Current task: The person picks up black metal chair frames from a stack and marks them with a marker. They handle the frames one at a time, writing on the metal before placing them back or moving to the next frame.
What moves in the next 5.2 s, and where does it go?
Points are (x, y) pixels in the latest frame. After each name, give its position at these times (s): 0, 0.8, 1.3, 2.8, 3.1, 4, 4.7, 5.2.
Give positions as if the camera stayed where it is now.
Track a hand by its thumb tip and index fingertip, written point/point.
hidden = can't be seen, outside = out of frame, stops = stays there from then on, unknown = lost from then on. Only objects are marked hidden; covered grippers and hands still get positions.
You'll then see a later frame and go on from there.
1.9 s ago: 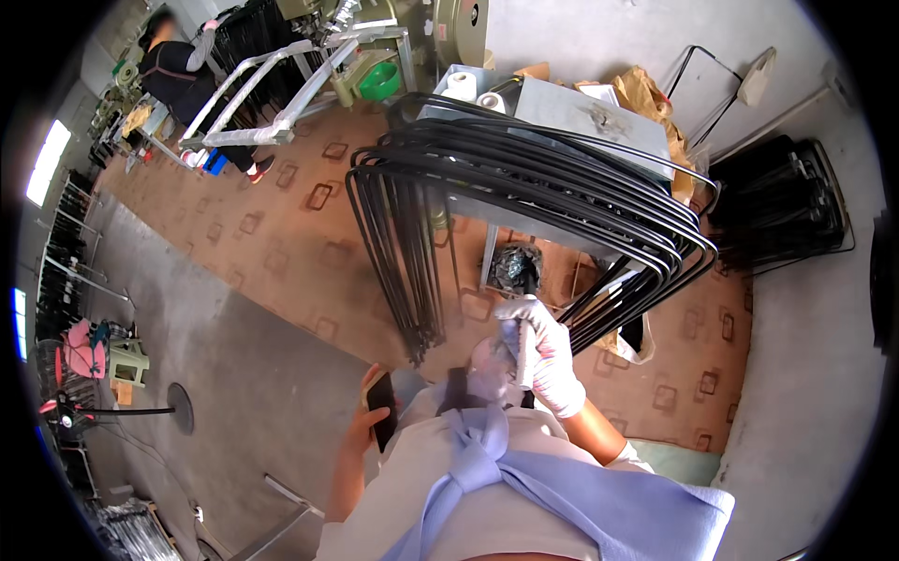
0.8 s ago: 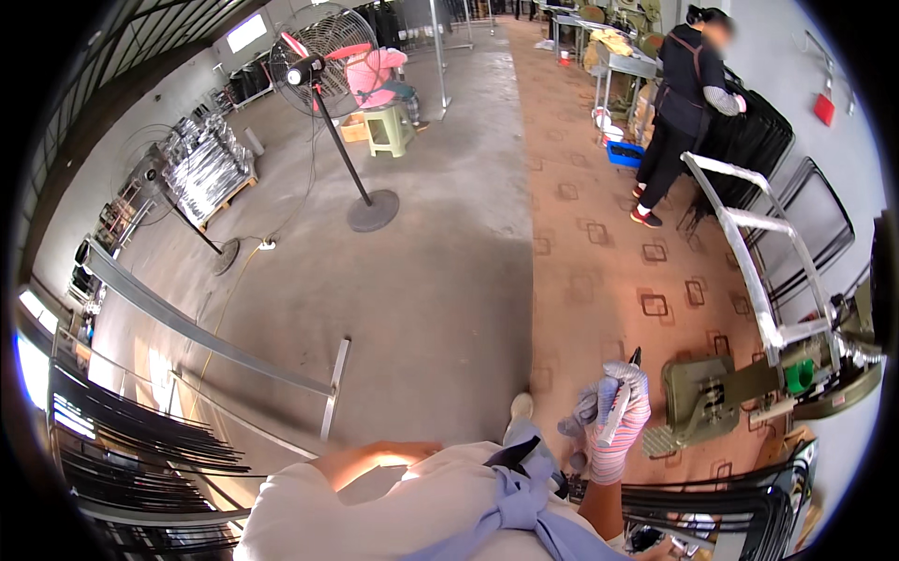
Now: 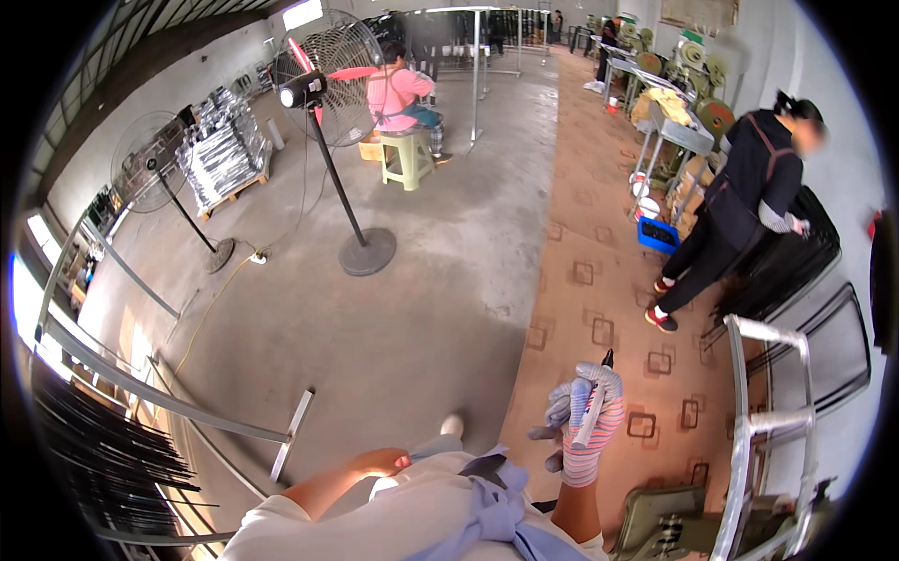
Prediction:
white marker pen: (593, 404) (555, 155) (557, 126) (581, 119) (609, 119) (610, 123) (638, 170) (648, 210)
striped work glove: (558, 417) (518, 173) (518, 143) (590, 111) (613, 123) hidden hidden hidden
left hand: (402, 472)/(409, 467) (504, 202)/(509, 198) (503, 168)/(502, 167) (582, 107)/(592, 106) (614, 129)/(619, 132) (654, 147)/(659, 148) (637, 174)/(642, 180) (665, 246)/(673, 247)
right hand: (579, 382)/(587, 368) (544, 144)/(543, 144) (547, 119)/(545, 118) (579, 116)/(584, 117) (617, 117)/(615, 118) (612, 126)/(619, 122) (645, 170)/(647, 174) (654, 208)/(661, 226)

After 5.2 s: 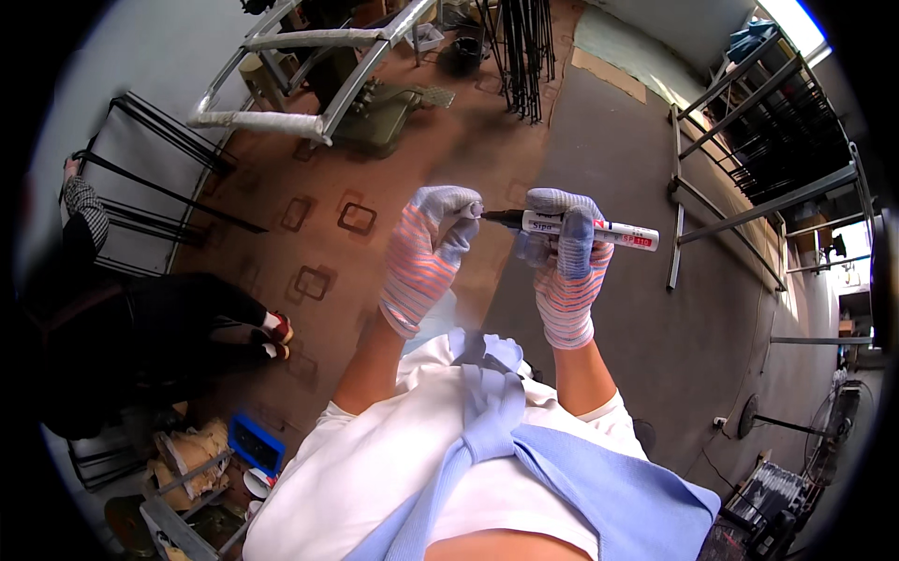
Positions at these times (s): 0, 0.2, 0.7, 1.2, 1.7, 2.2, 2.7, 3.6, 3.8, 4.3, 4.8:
white marker pen: (573, 229) (549, 103) outside outside outside hidden hidden hidden hidden hidden hidden
left hand: (470, 223)/(472, 201) (461, 124)/(463, 109) (459, 1)/outside outside outside (402, 28)/(393, 28) (387, 16)/(379, 3) (397, 212)/(377, 206) (381, 222)/(366, 213) (294, 226)/(312, 221) (258, 239)/(261, 253)
right hand: (578, 210)/(541, 198) (547, 87)/(523, 90) outside/(474, 7) outside outside outside outside outside (289, 63)/(267, 69) (264, 168)/(262, 171) (232, 185)/(240, 182)

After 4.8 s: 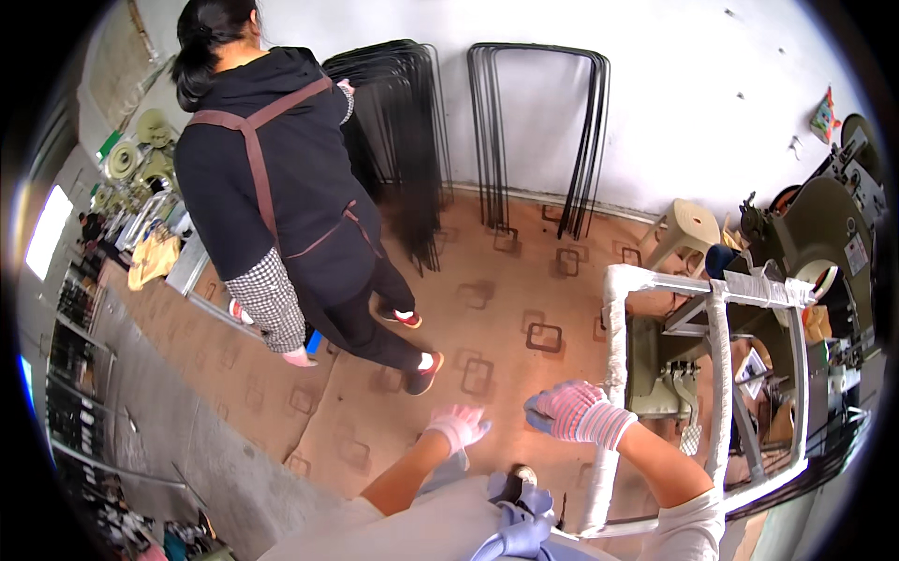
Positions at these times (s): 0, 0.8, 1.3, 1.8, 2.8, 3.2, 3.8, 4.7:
left hand: (487, 419)/(475, 414) (455, 219)/(451, 219) (492, 142)/(491, 137) (399, 110)/(395, 107) (394, 92)/(389, 93) (409, 93)/(388, 96) (412, 121)/(384, 109) (428, 104)/(423, 93)
right hand: (532, 417)/(540, 412) (434, 215)/(442, 206) (445, 140)/(451, 138) (423, 134)/(433, 128) (400, 105)/(404, 103) (394, 102)/(393, 98) (409, 100)/(400, 101) (433, 86)/(429, 90)

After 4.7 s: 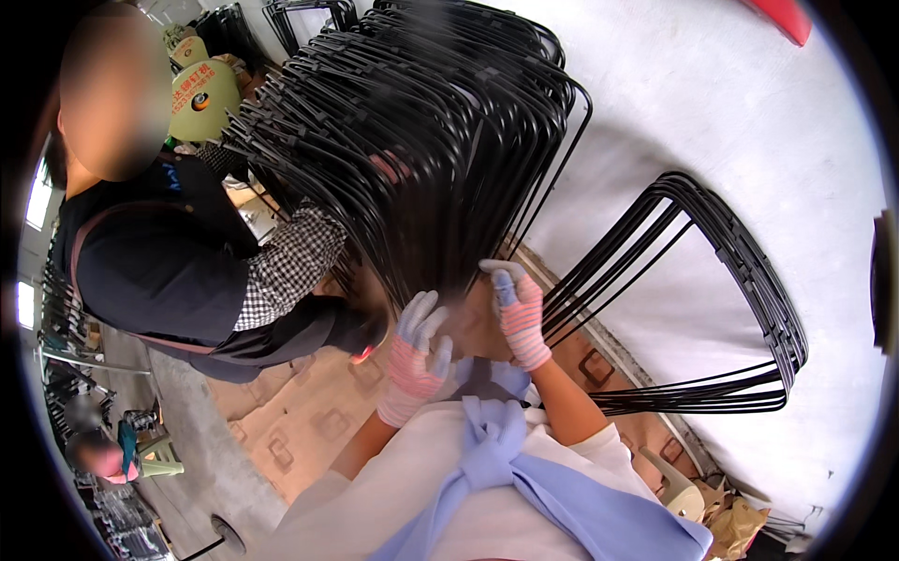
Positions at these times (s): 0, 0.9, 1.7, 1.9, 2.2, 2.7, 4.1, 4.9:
left hand: (443, 338)/(445, 310) (445, 297)/(448, 268) (452, 318)/(461, 306) (539, 310)/(554, 285) (601, 307)/(609, 292) (369, 431)/(370, 433) (298, 487)/(298, 482) (310, 523)/(310, 518)
right hand: (496, 270)/(485, 265) (506, 304)/(487, 309) (542, 305)/(540, 296) (650, 283)/(642, 269) (597, 237)/(609, 178) (524, 141)/(563, 106) (253, 386)/(260, 392) (200, 403)/(205, 394)

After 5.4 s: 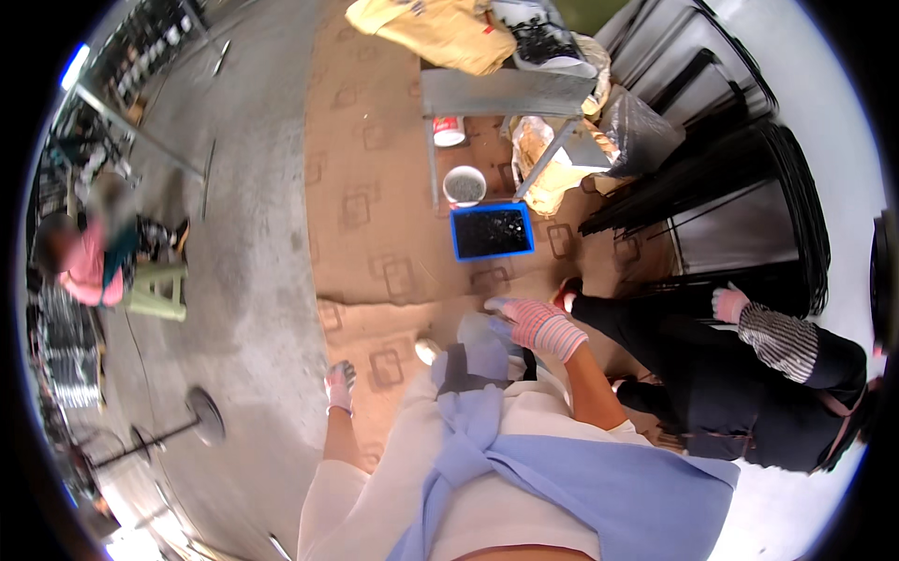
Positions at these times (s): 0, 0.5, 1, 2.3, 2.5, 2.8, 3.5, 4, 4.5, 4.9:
left hand: (344, 363)/(349, 363) (382, 115)/(393, 96) unknown
right hand: (494, 324)/(495, 306) (481, 178)/(480, 165) (391, 66)/(385, 59) (259, 10)/(258, 13) (255, 6)/(253, 9) (263, 6)/(259, 8) outside outside outside outside

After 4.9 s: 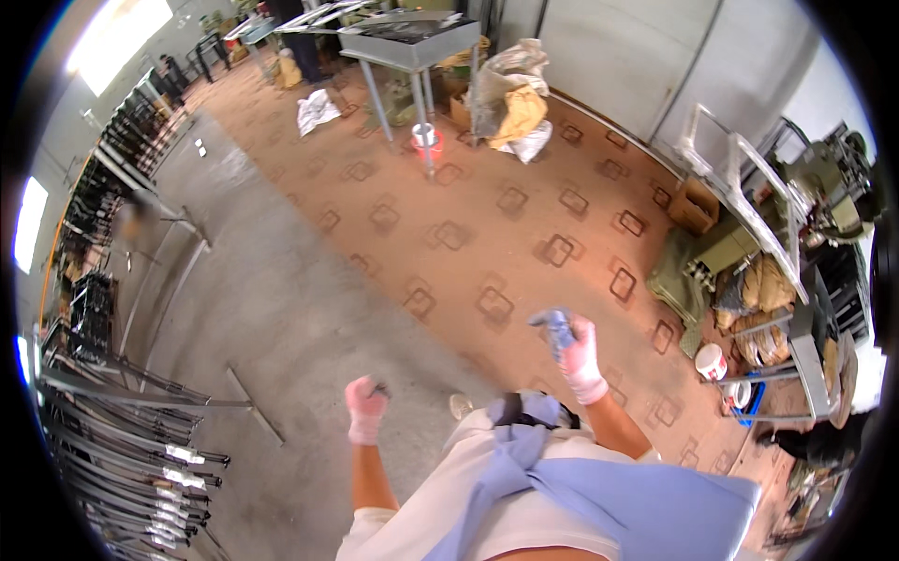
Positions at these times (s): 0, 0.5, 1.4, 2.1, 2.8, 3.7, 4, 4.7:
left hand: (374, 391)/(373, 396) (482, 329)/(484, 333) (602, 173)/(599, 162) (653, 179)/(651, 165) (538, 184)/(537, 164) (210, 263)/(229, 251) (173, 271)/(183, 263) (114, 284)/(121, 279)
right hand: (548, 315)/(533, 324) (637, 271)/(622, 279) (620, 200)/(627, 198) (648, 196)/(654, 185) (513, 162)/(499, 135) (276, 214)/(276, 218) (205, 216)/(204, 220) (134, 247)/(137, 252)

